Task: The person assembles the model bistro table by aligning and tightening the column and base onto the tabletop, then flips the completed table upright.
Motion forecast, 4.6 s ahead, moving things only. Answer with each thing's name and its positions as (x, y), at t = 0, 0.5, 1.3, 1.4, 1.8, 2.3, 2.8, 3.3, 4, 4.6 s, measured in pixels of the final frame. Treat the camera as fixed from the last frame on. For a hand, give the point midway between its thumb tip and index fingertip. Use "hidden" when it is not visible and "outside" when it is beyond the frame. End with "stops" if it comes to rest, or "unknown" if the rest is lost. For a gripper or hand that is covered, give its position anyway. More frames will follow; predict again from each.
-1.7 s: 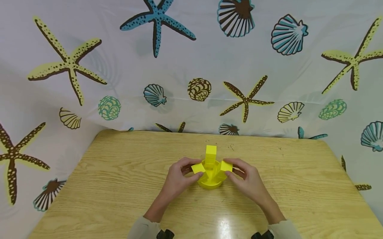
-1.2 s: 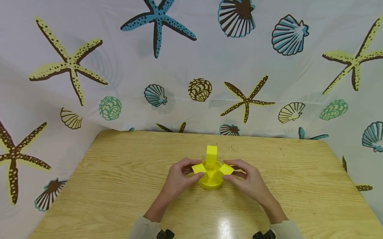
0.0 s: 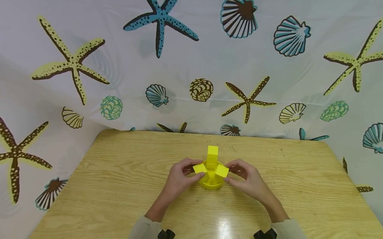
right hand: (211, 167) (207, 165) (209, 164) (208, 164) (206, 163) (205, 161) (209, 159) (212, 161) (214, 163) (210, 166)

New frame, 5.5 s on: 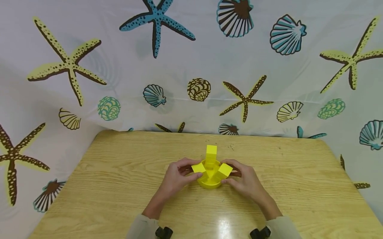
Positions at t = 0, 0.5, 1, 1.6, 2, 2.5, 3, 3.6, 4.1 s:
yellow round model table: (210, 175) (210, 174) (211, 174) (210, 177) (211, 173) (212, 165) (212, 160) stops
yellow square table leg: (223, 172) (222, 172) (223, 172) (222, 176) (221, 164) (222, 152) (224, 146) (224, 144) (224, 147)
left hand: (190, 163) (189, 163) (192, 164) (191, 169) (193, 166) (193, 159) (189, 158) (191, 159) (189, 154)
right hand: (208, 166) (208, 166) (207, 167) (205, 171) (208, 165) (211, 162) (211, 159) (213, 156) (211, 155)

